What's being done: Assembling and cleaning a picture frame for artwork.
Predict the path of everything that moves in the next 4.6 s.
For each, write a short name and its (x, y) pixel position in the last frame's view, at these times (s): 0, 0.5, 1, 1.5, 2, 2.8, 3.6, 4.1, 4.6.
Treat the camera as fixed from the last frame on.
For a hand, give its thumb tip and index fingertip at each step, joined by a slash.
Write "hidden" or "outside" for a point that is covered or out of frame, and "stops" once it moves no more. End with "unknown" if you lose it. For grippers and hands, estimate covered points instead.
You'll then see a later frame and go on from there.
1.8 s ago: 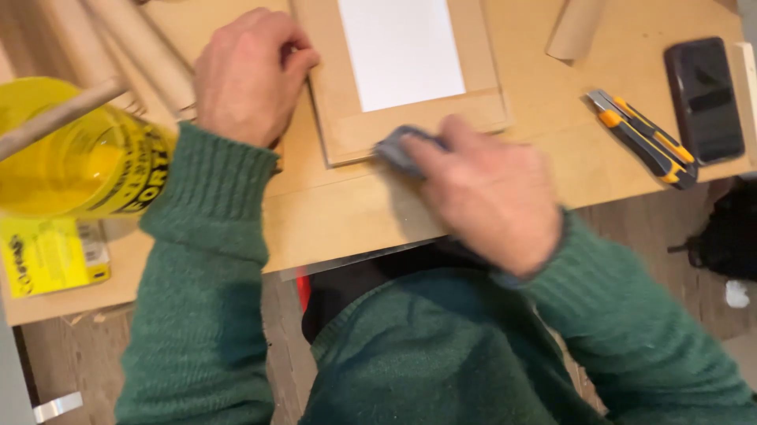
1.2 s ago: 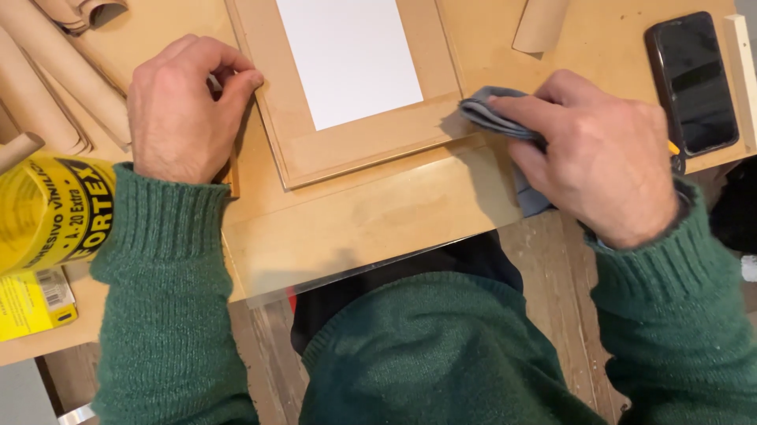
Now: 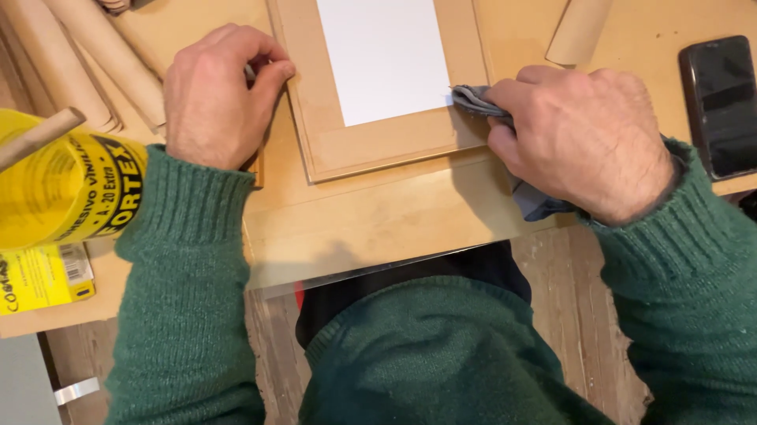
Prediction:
grey cloth: (491, 118) (285, 138) (534, 43) (656, 92) stops
frame with brown-taped back: (384, 57) (384, 57) (384, 57) (384, 57) (355, 21) (423, 185) outside outside (356, 1)
left hand: (280, 68)/(272, 67) (276, 65)/(262, 61) (267, 54)/(248, 53) (271, 26)/outside outside (282, 239)/(231, 103) outside (283, 14)/outside (198, 33)/outside
right hand: (495, 121)/(504, 99) (342, 139)/(349, 128) outside outside outside (571, 315)/(521, 164) (464, 32)/outside (479, 21)/outside outside

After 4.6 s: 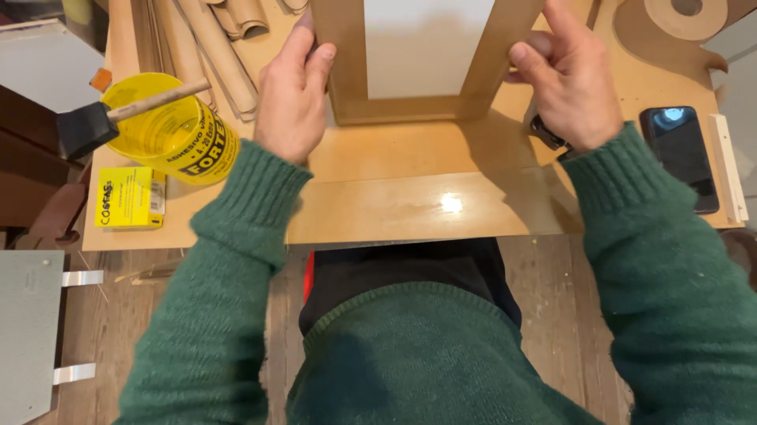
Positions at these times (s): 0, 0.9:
frame with brown-taped back: (423, 35) (430, 101)
left hand: (326, 46)/(322, 10) (347, 109)/(357, 110)
right hand: (518, 47)/outside (528, 104)/(514, 125)

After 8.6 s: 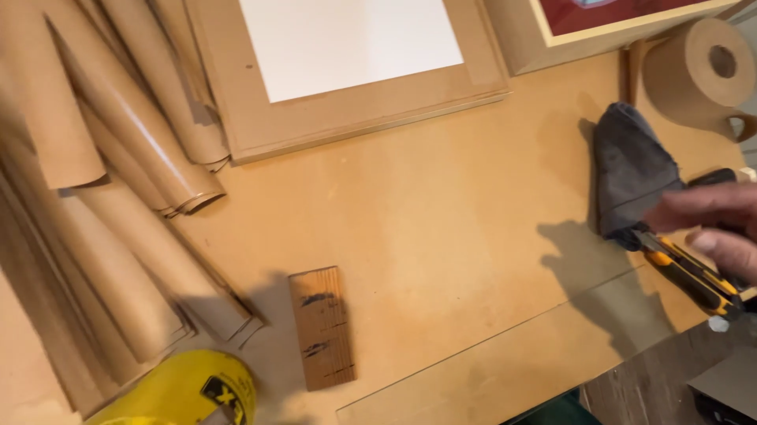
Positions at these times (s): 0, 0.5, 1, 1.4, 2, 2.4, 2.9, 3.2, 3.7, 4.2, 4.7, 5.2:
wooden frame with red artwork: (621, 18) (621, 18) (621, 18) (621, 18) outside outside (563, 146) (622, 277) (484, 311) (484, 254) (474, 249) (465, 250)
right hand: (689, 236)/(671, 202) (720, 74)/(717, 43) outside outside outside outside (738, 89)/(724, 111) outside (618, 266)/(623, 240) (608, 240)/(611, 213) (613, 240)/(608, 218) (607, 249)/(601, 220)

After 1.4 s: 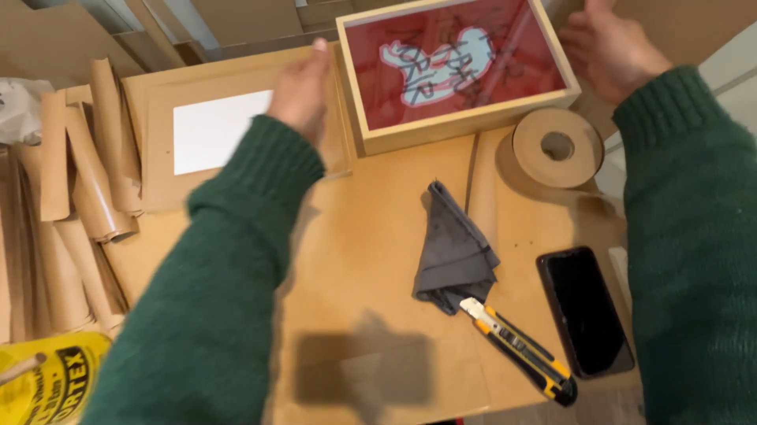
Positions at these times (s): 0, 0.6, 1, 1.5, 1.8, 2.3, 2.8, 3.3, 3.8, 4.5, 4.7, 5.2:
wooden frame with red artwork: (455, 65) (453, 53) (449, 43) (337, 238) (282, 321) (242, 358) (302, 323) (303, 322) (294, 323) stops
clear glass sheet: (426, 384) (426, 384) (426, 384) (426, 384) (426, 384) (426, 384) (426, 384) (426, 384) (426, 384) outside outside outside
left hand: (317, 43)/(332, 67) (371, 33)/(352, 68) (307, 30)/(296, 20) (166, 279)/(183, 247) (41, 423)/(45, 390) outside (169, 412)/(161, 370) (209, 395)/(173, 362) (202, 403)/(170, 368) outside outside outside
right hand: (596, 3)/(568, 16) outside/(511, 26) outside (487, 202)/(485, 219) (475, 299)/(466, 290) (396, 350)/(397, 325) (425, 326)/(432, 302) (420, 326)/(425, 306) (415, 335)/(416, 308) outside/(461, 376) outside/(463, 376) outside/(437, 374)

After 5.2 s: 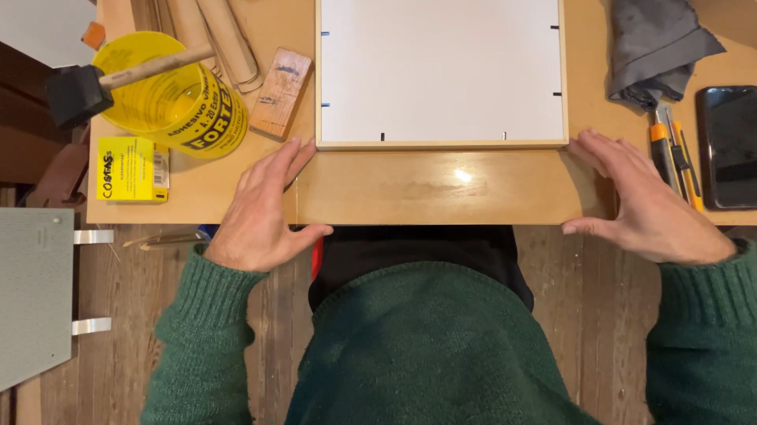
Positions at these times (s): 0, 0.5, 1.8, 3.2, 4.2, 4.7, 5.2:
clear glass sheet: (450, 189) (448, 185) (444, 234) stops
curled brown paper tape strip: hidden hidden hidden (246, 106) (493, 286) (470, 304) (466, 313)
curled brown paper tape strip: hidden hidden hidden (246, 106) (486, 279) (466, 299) (463, 310)
left hand: (323, 231)/(296, 136) (323, 227)/(293, 134) (311, 207)/(270, 128) (274, 184)/(270, 135) (429, 336)/(433, 291) (426, 303)/(424, 254) (444, 308)/(440, 285)
right hand: (564, 235)/(582, 133) (560, 231)/(584, 134) (269, 38)/(250, 24) (340, 175)/(311, 168) (518, 296)/(516, 279) (486, 314)/(483, 286) (471, 310)/(455, 292)

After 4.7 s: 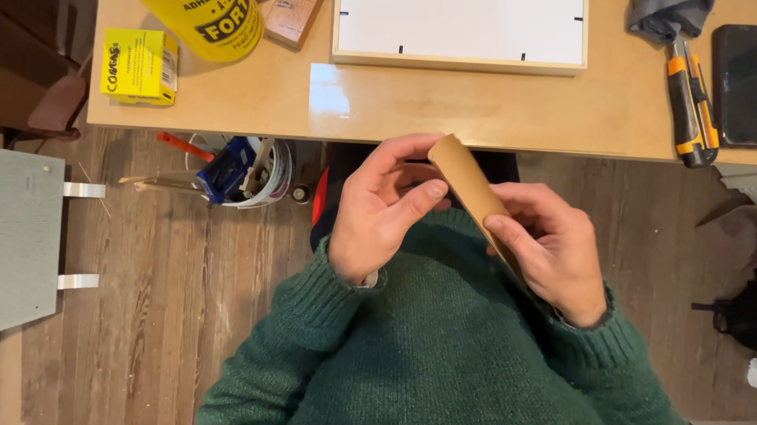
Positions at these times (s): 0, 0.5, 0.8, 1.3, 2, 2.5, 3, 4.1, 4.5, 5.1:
curled brown paper tape strip: (479, 201) (472, 220) (474, 212) (475, 209) (478, 209) (484, 221) hidden (474, 132) (467, 121) (465, 124)
curled brown paper tape strip: (475, 196) (469, 217) (471, 208) (470, 204) (472, 205) (473, 214) (336, 186) (249, 208) (255, 213) (316, 212)
left hand: (438, 188)/(439, 141) (452, 208)/(449, 187) (456, 202)/(453, 171) (463, 213)/(461, 177) (466, 218)/(456, 162) (461, 225)/(461, 169) (319, 197)/(235, 149) (206, 209)/(77, 181) (213, 215)/(99, 189) (286, 216)/(192, 163)
right hand: (492, 219)/(491, 192) (476, 221)/(460, 207) (492, 204)/(504, 160) (480, 190)/(503, 153) (486, 198)/(506, 191) (498, 190)/(518, 192) unknown

